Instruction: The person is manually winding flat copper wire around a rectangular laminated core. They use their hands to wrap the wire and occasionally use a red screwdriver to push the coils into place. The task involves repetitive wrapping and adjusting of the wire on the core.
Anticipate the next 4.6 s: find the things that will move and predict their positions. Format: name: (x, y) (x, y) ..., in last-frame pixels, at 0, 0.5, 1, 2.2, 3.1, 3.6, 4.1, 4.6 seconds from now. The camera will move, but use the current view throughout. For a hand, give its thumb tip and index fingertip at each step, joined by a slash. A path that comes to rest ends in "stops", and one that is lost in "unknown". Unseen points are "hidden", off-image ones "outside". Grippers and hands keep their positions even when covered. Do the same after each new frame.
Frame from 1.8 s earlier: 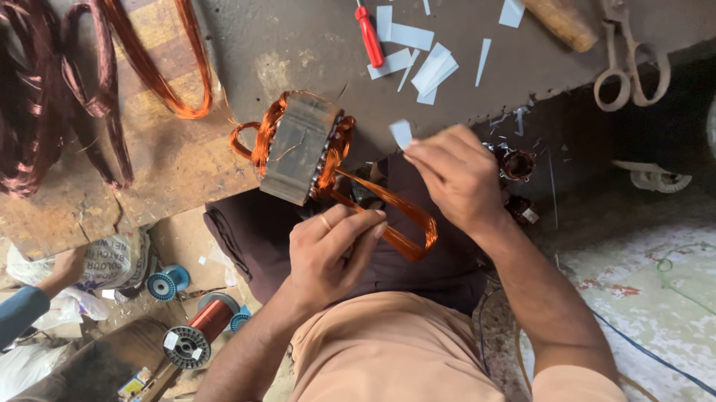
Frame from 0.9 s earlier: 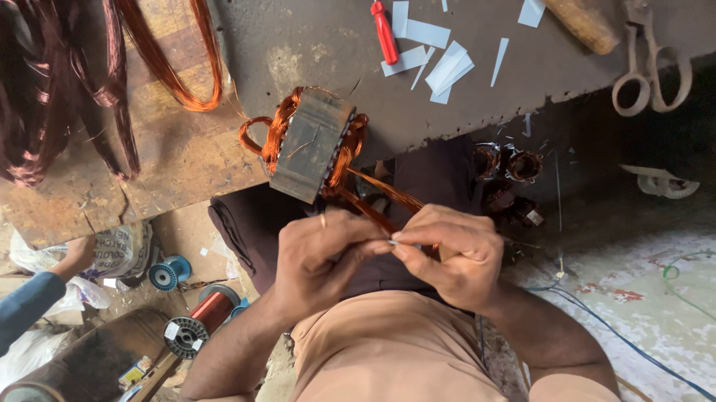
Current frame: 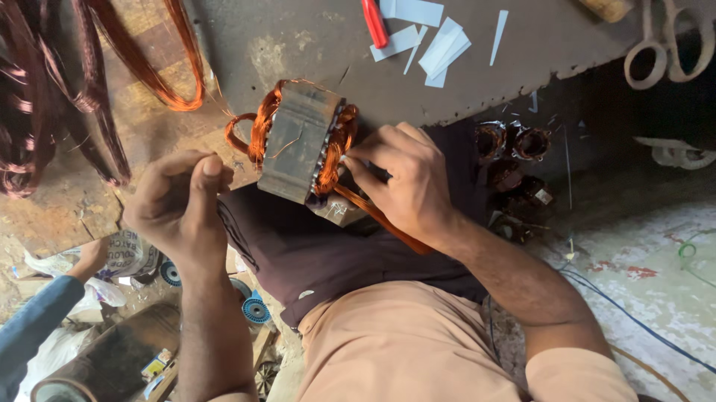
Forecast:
laminated stator core with copper windings: (299, 142) (299, 142) (294, 143) (292, 145) (290, 138) (312, 142) (273, 110) (279, 155)
loose loop of orange copper wire: (383, 220) (383, 220) (383, 220) (383, 220) (383, 220) (402, 202) (425, 171) (435, 157)
left hand: (209, 157)/(206, 158) (230, 110)/(224, 107) (266, 122)/(263, 108) (274, 125)/(261, 124) (237, 111)/(239, 94) (355, 107)/(296, 46) (246, 88)/(165, 9) (288, 186)/(205, 136)
right hand: (350, 161)/(355, 153) (344, 166)/(349, 159) (340, 166)/(345, 161) (340, 163)/(346, 158) (369, 178)/(362, 163) (449, 206)/(441, 207) (532, 212)/(508, 194) (537, 176)/(545, 162)

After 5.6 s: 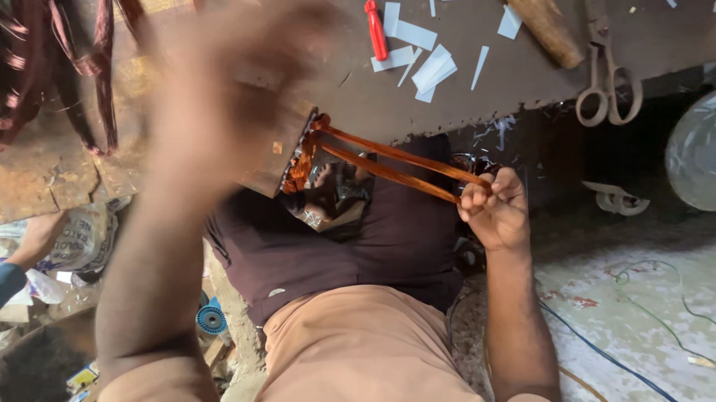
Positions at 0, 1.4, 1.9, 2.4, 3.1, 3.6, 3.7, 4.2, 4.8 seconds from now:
loose loop of orange copper wire: (405, 165) hidden (404, 104) (364, 167) (363, 162) (356, 149) (355, 145) (350, 141) (344, 138)
left hand: (276, 77)/(308, 38) (483, 15)/(480, 20) (459, 22)/(453, 15) unknown
right hand: (494, 198)/(496, 191) (432, 165)/(414, 145) (404, 113)/(388, 95) (332, 177)/(330, 170) (326, 169)/(328, 159) (326, 164)/(318, 148) (324, 163)/(316, 147) (318, 157)/(323, 153) (312, 157)/(328, 161)

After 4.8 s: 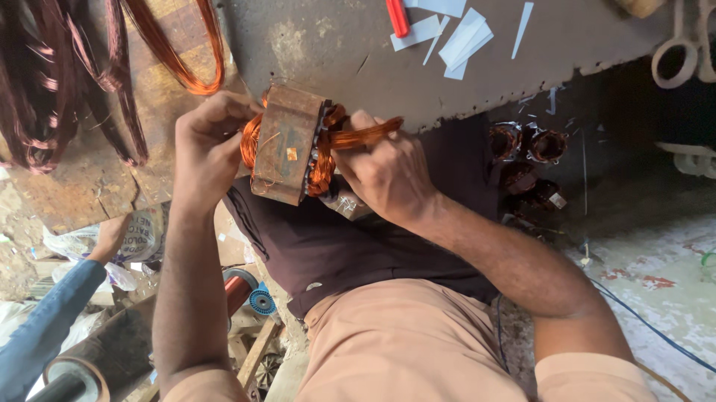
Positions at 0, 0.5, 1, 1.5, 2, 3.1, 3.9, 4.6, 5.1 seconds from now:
loose loop of orange copper wire: (365, 134) (363, 132) (361, 127) (365, 132) (367, 132) (370, 113) (357, 139) (354, 182) (353, 186)
left hand: (261, 127)/(259, 117) (261, 119)/(254, 111) (244, 121)/(248, 101) (248, 133)/(256, 110) (272, 142)/(270, 102) (250, 143)/(247, 122) (233, 120)/(231, 86) (244, 146)/(271, 117) (259, 151)/(281, 130)
right hand: (333, 156)/(350, 159) (332, 156)/(349, 157) (355, 143)/(362, 153) (334, 152)/(354, 157) (348, 161)/(334, 144) (322, 202)/(338, 181) (356, 117)/(364, 100) (350, 145)/(341, 130) (353, 157)/(344, 141)

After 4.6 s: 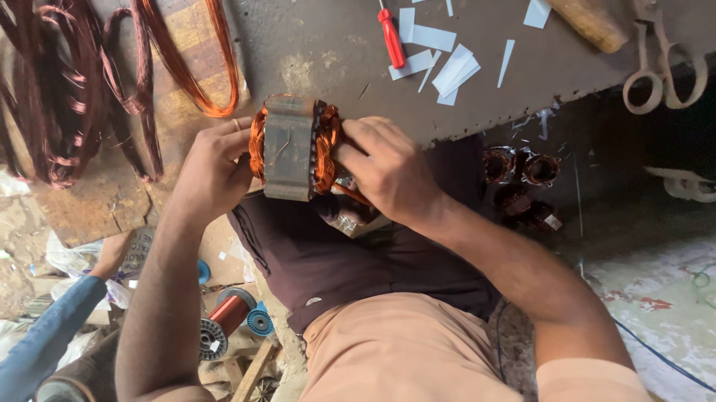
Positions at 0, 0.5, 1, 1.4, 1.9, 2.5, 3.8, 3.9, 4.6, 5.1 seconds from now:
laminated stator core with copper windings: (290, 147) (293, 150) (288, 151) (290, 152) (287, 151) (285, 157) (278, 161) (278, 161) (279, 159) (287, 161)
loose loop of orange copper wire: (354, 192) (352, 195) (359, 196) (372, 178) (354, 194) (354, 206) (346, 200) (345, 199) (348, 199) (350, 202)
left hand: (251, 158)/(278, 131) (265, 163)/(286, 144) (268, 165)/(285, 141) (270, 170)/(281, 144) (268, 168)/(282, 145) (275, 168)/(279, 149) (265, 162)/(264, 148) (264, 161)/(259, 150) (265, 152)/(271, 121) (280, 157)/(281, 120)
right hand: (350, 157)/(342, 143) (353, 168)/(344, 152) (363, 162)/(361, 151) (384, 161)/(381, 150) (362, 157)/(351, 145) (342, 166)/(336, 155) (335, 165)/(338, 157) (335, 167)/(337, 157) (338, 161)/(341, 155) (350, 169)/(361, 171)

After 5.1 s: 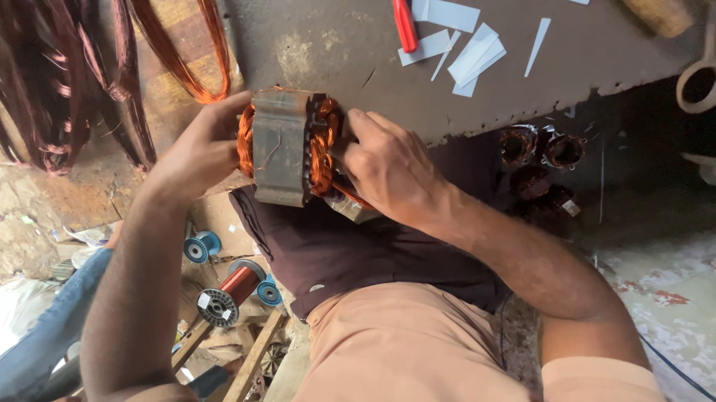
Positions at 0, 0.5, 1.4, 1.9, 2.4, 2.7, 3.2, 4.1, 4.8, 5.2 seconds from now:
loose loop of orange copper wire: (350, 194) (379, 186) (364, 205) (377, 139) (377, 139) (377, 139) (379, 132) (384, 122) (351, 139) (342, 127)
left hand: (276, 142)/(277, 100) (271, 146)/(281, 99) (273, 140)/(279, 103) (279, 132)/(284, 105) (276, 118)/(255, 83) (265, 104)/(272, 63) (292, 116)/(289, 75) (294, 101)/(281, 77) (291, 118)/(283, 90) (290, 113)/(278, 84)
right hand: (350, 158)/(363, 161) (402, 156)/(368, 139) (349, 183)/(350, 182) (371, 135)/(344, 122) (329, 176)/(286, 170) (419, 177)/(419, 134) (430, 161)/(417, 154) (432, 165)/(417, 111) (375, 173)/(377, 173) (351, 169)/(341, 157)

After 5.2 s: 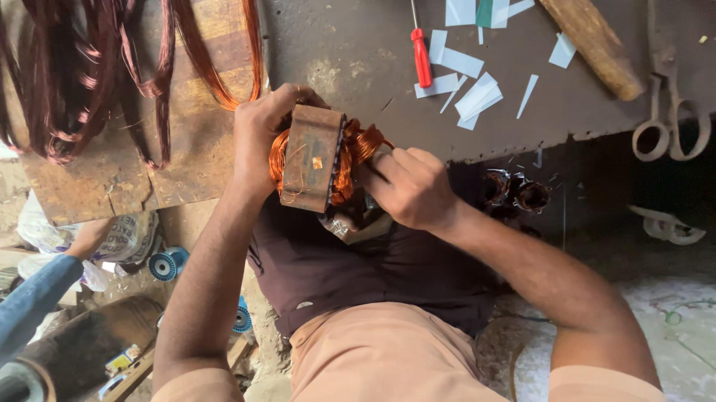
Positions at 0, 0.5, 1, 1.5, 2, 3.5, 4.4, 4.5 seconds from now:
loose loop of orange copper wire: (367, 143) (364, 145) (363, 141) (361, 133) (357, 132) stops
left hand: (322, 126)/(318, 99) (296, 146)/(280, 100) (322, 154)/(335, 127) (327, 165)/(338, 127) (319, 158)/(323, 140) (317, 156)/(321, 139) stops
right hand: (370, 180)/(363, 168) (377, 175)/(382, 180) (366, 178)/(361, 167) (378, 184)/(382, 175) (370, 167)/(362, 153) (349, 164)/(356, 156) stops

